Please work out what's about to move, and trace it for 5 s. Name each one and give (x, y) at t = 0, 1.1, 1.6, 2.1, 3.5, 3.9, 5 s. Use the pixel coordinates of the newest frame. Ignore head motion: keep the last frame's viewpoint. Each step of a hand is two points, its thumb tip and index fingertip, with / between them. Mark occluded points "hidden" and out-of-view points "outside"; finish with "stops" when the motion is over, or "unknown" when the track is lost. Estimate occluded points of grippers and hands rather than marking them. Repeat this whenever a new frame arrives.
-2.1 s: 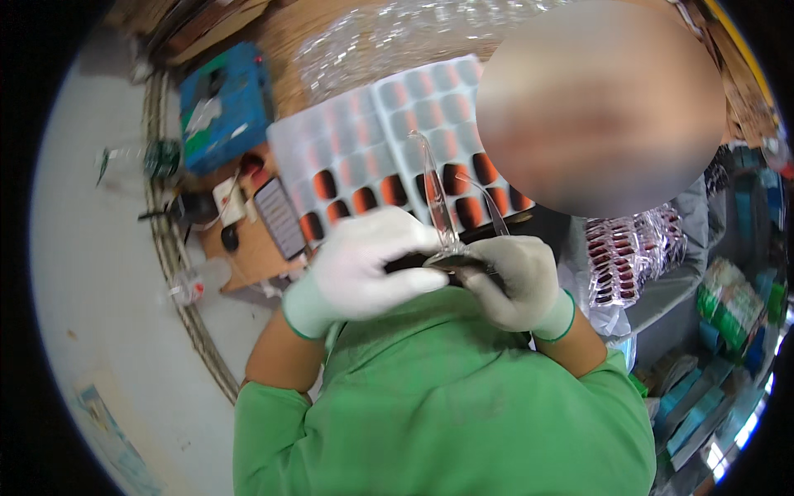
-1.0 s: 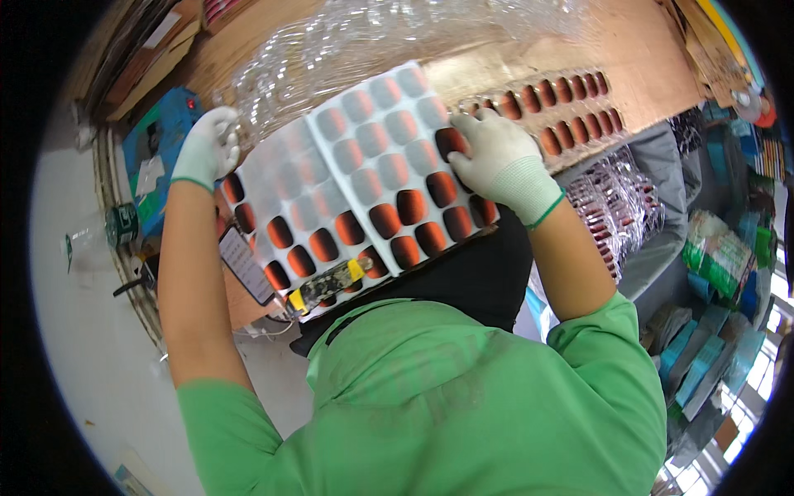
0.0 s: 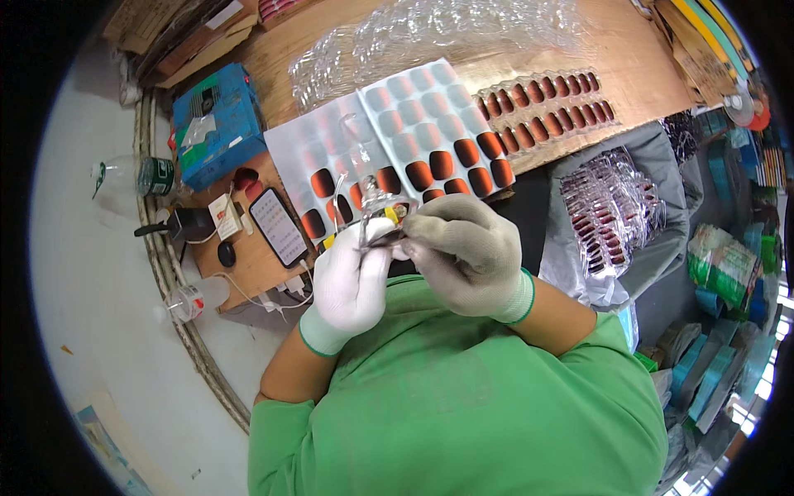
clear sunglasses frame: (375, 231) (420, 248) (410, 253) (403, 248) (419, 264) (427, 248) (616, 102)
red-tinted lens: (391, 236) (463, 222) (468, 221) (457, 233) hidden hidden hidden
red-tinted lens: (323, 184) (323, 184) (323, 184) (323, 184) (417, 258) (427, 247) hidden
left hand: (377, 247)/(389, 221) (410, 265)/(417, 247) (401, 266)/(405, 250) (394, 272)/(394, 242) (405, 266)/(407, 253) (410, 266)/(401, 262) (299, 106)/(291, 105)
right hand: (415, 245)/(407, 225) (449, 243)/(452, 249) (441, 255)/(430, 245) (416, 262)/(423, 234) (444, 263)/(424, 260) (449, 259)/(429, 254) (616, 95)/(615, 96)

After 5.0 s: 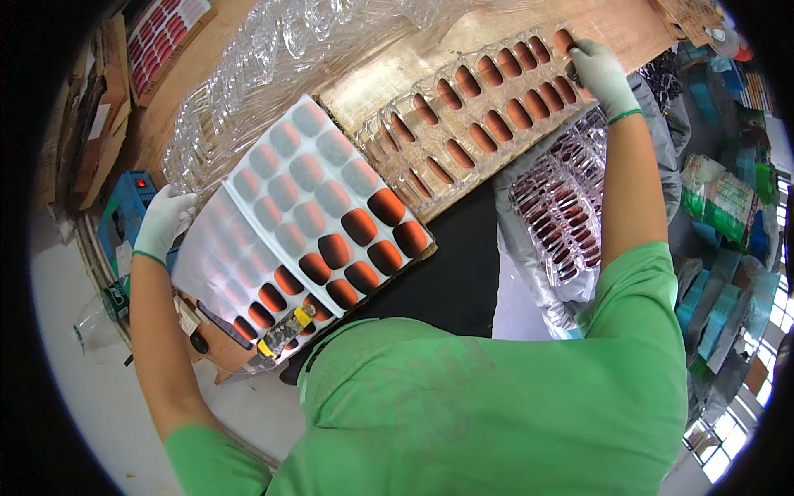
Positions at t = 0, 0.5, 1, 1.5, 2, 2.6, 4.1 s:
clear sunglasses frame: (576, 62) (557, 78) stops
clear sunglasses frame: hidden (131, 225) (322, 398) (269, 372) (281, 381) (294, 382) (392, 358)
red-tinted lens: (315, 268) (315, 268) (320, 255) (309, 381) (279, 400) (292, 397) (378, 396)
left hand: (194, 192)/(189, 190) (141, 218)/(140, 211) (326, 410)/(316, 391) (274, 386)/(267, 361) (288, 394)/(293, 376) (294, 401)/(302, 391) (301, 266)/(275, 263)
right hand: (575, 51)/(574, 50) (380, 195)/(378, 169) (328, 251)/(333, 228) (331, 359)/(321, 349) (297, 377)/(291, 369) (310, 379)/(319, 373) (399, 392)/(371, 309)

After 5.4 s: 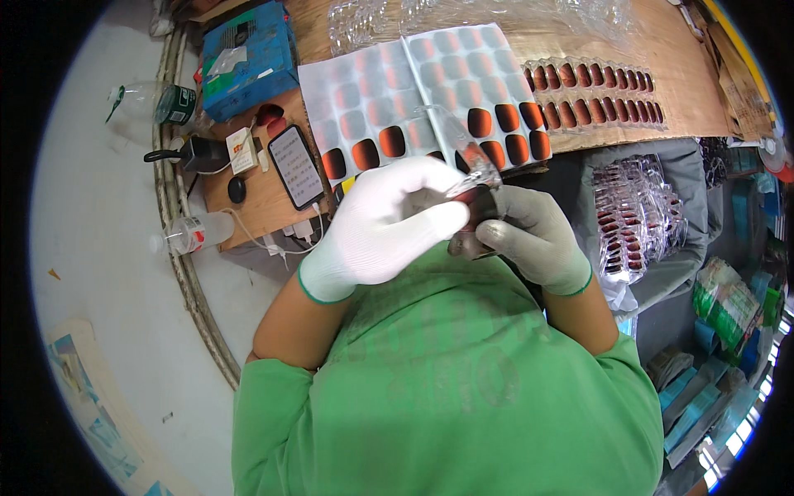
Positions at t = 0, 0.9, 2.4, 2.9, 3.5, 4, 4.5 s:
clear sunglasses frame: (475, 221) (516, 219) (528, 186) hidden hidden hidden hidden
clear sunglasses frame: hidden hidden hidden hidden (374, 27) (368, 135) (430, 177)
red-tinted lens: (473, 206) (518, 219) hidden hidden hidden hidden hidden
red-tinted lens: hidden hidden hidden hidden (503, 123) (466, 155) (452, 179)
left hand: (457, 211)/(465, 195) (497, 234)/(499, 221) (507, 194)/(519, 179) (326, 31)/(324, 33) (389, 59)/(383, 45) (370, 168)/(379, 145) (422, 204)/(430, 196)
right hand: (482, 225)/(466, 228) (524, 233)/(501, 228) (528, 207)/(531, 185) (662, 96)/(663, 103) (502, 131)/(506, 115) (457, 164)/(453, 141) (463, 193)/(464, 171)

